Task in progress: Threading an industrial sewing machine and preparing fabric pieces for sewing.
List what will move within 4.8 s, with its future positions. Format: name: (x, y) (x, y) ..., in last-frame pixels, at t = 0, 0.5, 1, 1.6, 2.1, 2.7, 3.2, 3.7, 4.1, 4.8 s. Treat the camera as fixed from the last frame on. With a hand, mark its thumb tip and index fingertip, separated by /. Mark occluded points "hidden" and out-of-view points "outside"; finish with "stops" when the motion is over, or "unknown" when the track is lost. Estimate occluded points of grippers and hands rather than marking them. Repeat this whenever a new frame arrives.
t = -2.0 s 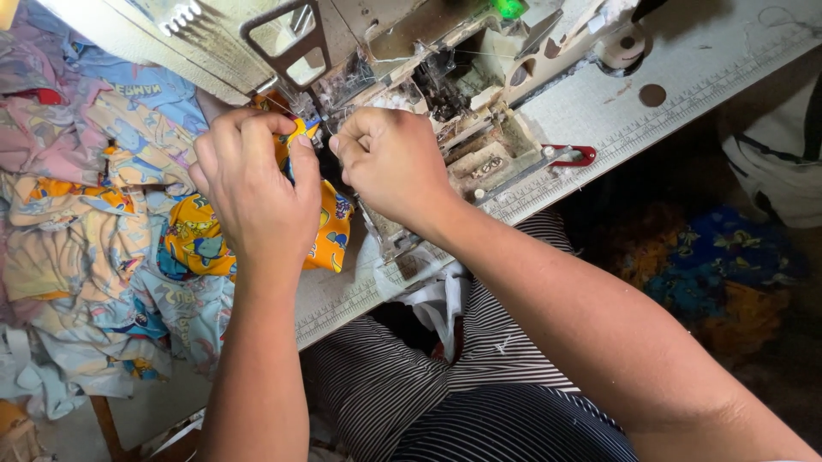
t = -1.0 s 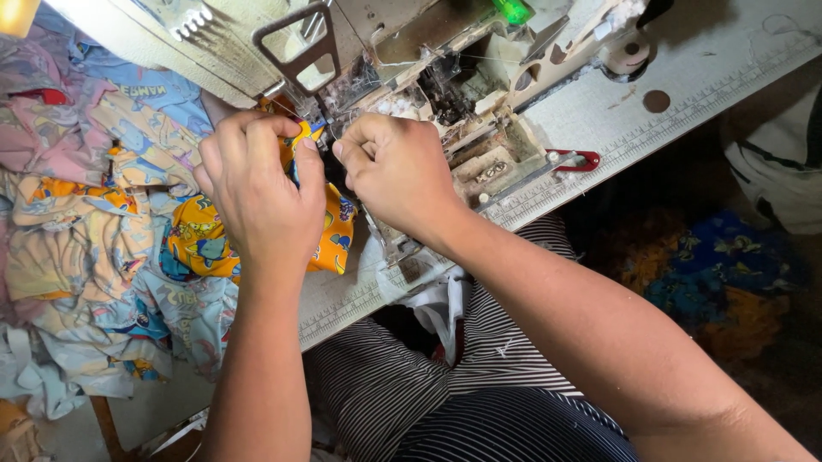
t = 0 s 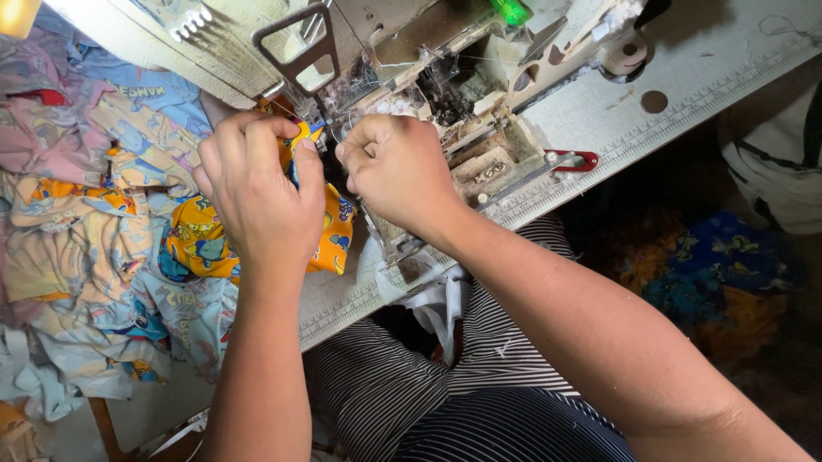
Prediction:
red-handled thread snips: (573, 160) (573, 160) (573, 160) (573, 160) (573, 160) (548, 157) (587, 163) (466, 134) hidden hidden
orange cartoon-print fabric piece: (232, 234) (231, 235) (230, 234) (223, 231) (225, 224) (211, 221) (202, 230) (205, 237) (197, 239) (200, 228)
white sewing thread: (334, 131) (333, 131) (332, 124) (334, 130) (342, 136) (383, 167) (374, 171) (374, 177) (373, 175) (380, 169)
left hand: (307, 141)/(291, 139) (306, 141)/(290, 140) (306, 141)/(290, 140) (337, 147)/(311, 149) (323, 141)/(314, 151) (333, 138)/(310, 152) (322, 138)/(304, 149) (326, 148)/(307, 152) (313, 136)/(304, 150) (316, 132)/(305, 152)
right hand: (348, 151)/(341, 170) (346, 143)/(339, 160) (342, 135)/(339, 151) (353, 68)/(339, 127) (374, 52)/(351, 129) (565, 168)/(557, 144) (596, 162)/(585, 126) (452, 153)/(457, 109) (438, 116)/(447, 108) (419, 106)/(428, 108)

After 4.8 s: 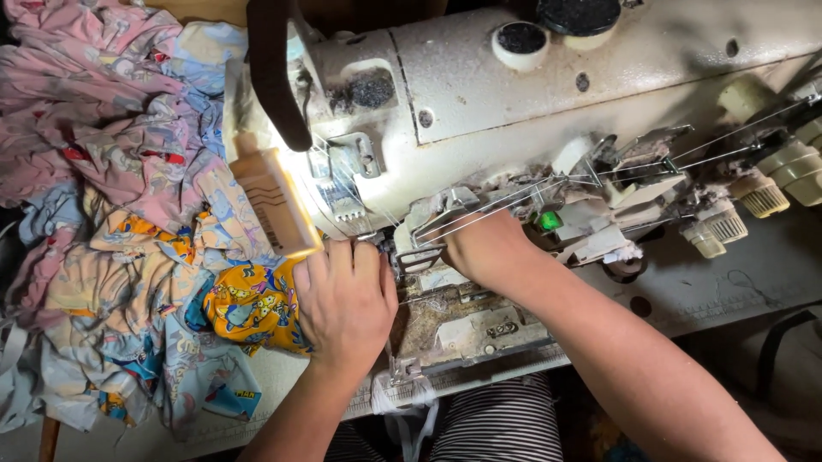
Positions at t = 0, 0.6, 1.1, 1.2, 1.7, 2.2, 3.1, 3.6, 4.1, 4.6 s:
red-handled thread snips: hidden hidden hidden hidden hidden hidden hidden hidden (472, 231) (474, 263)
right hand: (455, 241)/(460, 243) (470, 236)/(477, 245) (446, 232)/(473, 227) (444, 234)/(475, 227) (433, 226)/(472, 220) (460, 248)/(478, 239) (455, 242)/(465, 250) (462, 236)/(473, 234) (455, 239)/(472, 233) (469, 264)/(485, 238)

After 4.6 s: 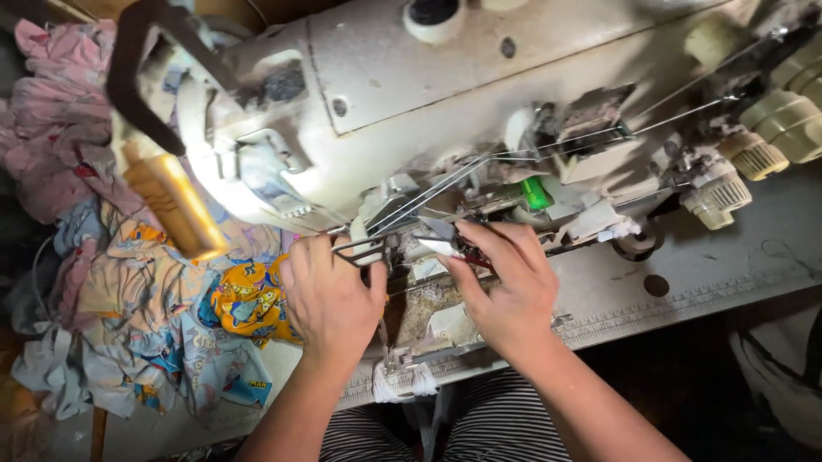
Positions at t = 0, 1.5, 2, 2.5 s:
red-handled thread snips: (460, 250) (443, 239) stops
orange cartoon-print fabric piece: (257, 298) (289, 296) (294, 297) (282, 298)
white sewing thread: (408, 290) (412, 286) (427, 284) (410, 287)
left hand: (363, 253)/(350, 255) (370, 253)/(372, 251) (402, 248)/(383, 249) (366, 252)/(370, 260)
right hand: (447, 252)/(460, 224) (460, 247)/(460, 229) stops

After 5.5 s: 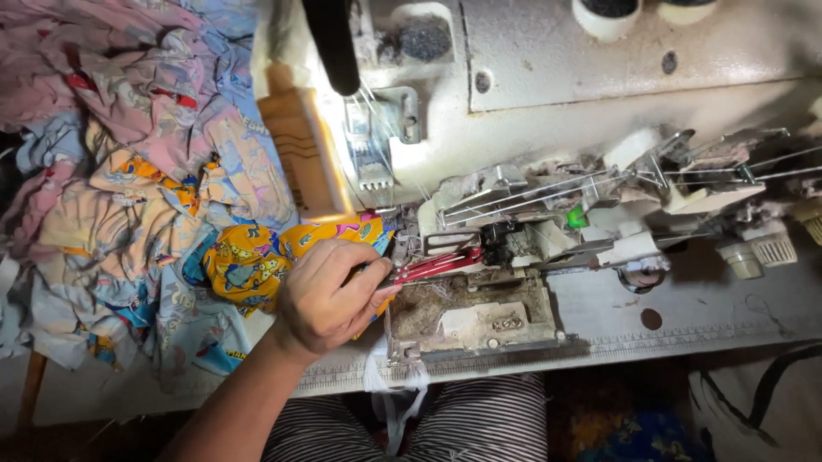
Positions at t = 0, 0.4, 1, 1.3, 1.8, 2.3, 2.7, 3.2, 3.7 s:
red-handled thread snips: (434, 266) (434, 266) (434, 266) (408, 297) (480, 277) (479, 275) (484, 277) (490, 280) (492, 278)
orange cartoon-print fabric piece: (276, 259) (276, 259) (276, 259) (276, 259) (270, 267) (276, 271) (273, 270) (286, 286) (286, 286)
white sewing thread: (408, 284) (410, 284) (401, 287) (397, 288) (420, 290) (430, 266) (433, 262) (438, 262) (403, 276)
left hand: (392, 283)/(393, 265) (393, 284)/(391, 266) (400, 307)/(387, 276) (398, 298)/(387, 276) (372, 257)/(381, 249) (385, 243)/(394, 248) (395, 254)/(396, 259) (411, 253)/(412, 256) (398, 302)/(388, 305)

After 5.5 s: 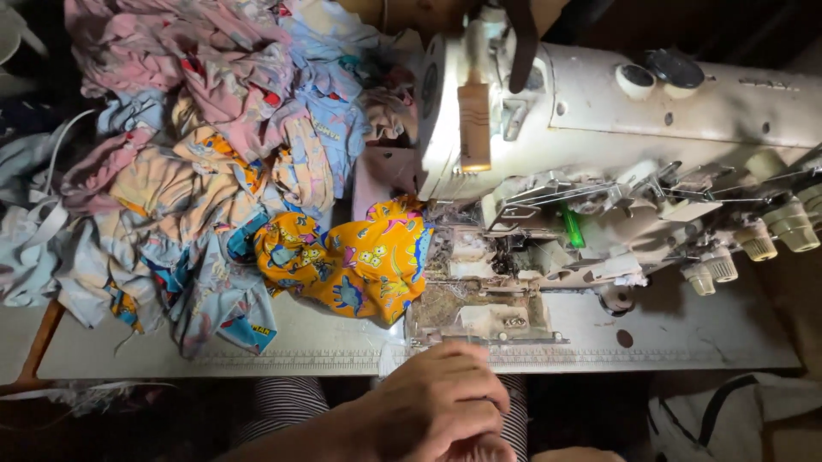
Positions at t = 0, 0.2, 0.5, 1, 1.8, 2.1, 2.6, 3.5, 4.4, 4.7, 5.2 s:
red-handled thread snips: hidden hidden (530, 433) (537, 433) (554, 434) (530, 398) (533, 326) (472, 246) (454, 246) stops
orange cartoon-print fabric piece: (344, 261) (344, 261) (344, 261) (344, 261) (344, 261) (344, 261) (344, 261) (360, 268) (368, 261) stops
white sewing thread: hidden (517, 440) hidden hidden (469, 406) (463, 334) (472, 258) (440, 228) stops
left hand: (512, 460)/(492, 427) (450, 388)/(464, 418) (464, 441)/(503, 437) (414, 418)/(445, 378) (456, 414)/(455, 407) (433, 300)/(423, 319) (433, 223)/(388, 241) (403, 223)/(400, 210) (384, 210)/(403, 191) stops
right hand: outside (537, 442)/(515, 444) (482, 430)/(478, 424) (665, 436)/(632, 353) (491, 414)/(480, 410) (486, 360)/(482, 347) (497, 294)/(503, 274) (445, 233)/(451, 245) (438, 245)/(436, 262) (440, 241)/(446, 265) (444, 242)/(457, 269)

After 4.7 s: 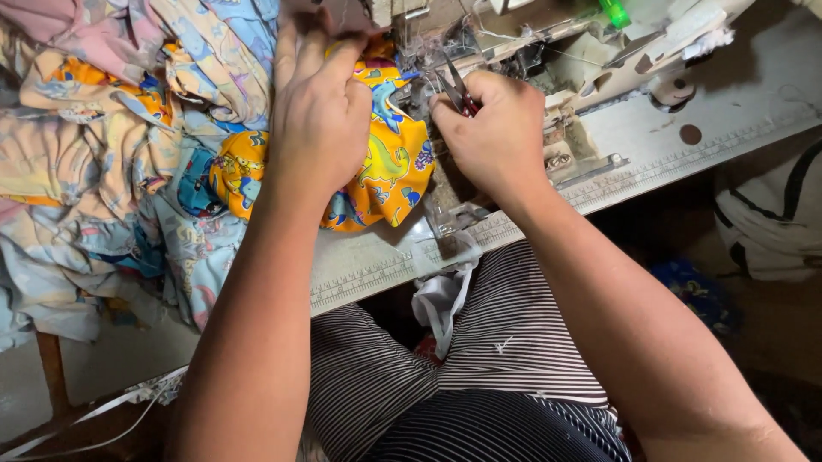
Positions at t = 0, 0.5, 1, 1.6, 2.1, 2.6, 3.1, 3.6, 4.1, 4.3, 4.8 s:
red-handled thread snips: (462, 96) (467, 94) (453, 118) (474, 92) (466, 95) (470, 94) (475, 91) (471, 95) (461, 100) stops
white sewing thread: (429, 87) (434, 86) (412, 114) (439, 154) (442, 154) (442, 153) (443, 152) (442, 154) (430, 94) stops
right hand: (438, 98)/(456, 126) (444, 97)/(472, 126) (425, 121)/(433, 138) (446, 90)/(458, 117) (440, 92)/(437, 102) (442, 89)/(440, 100) (448, 86)/(451, 101) (446, 87)/(449, 96) (437, 101)/(449, 118) (439, 109)/(441, 117) (437, 108)/(446, 122)

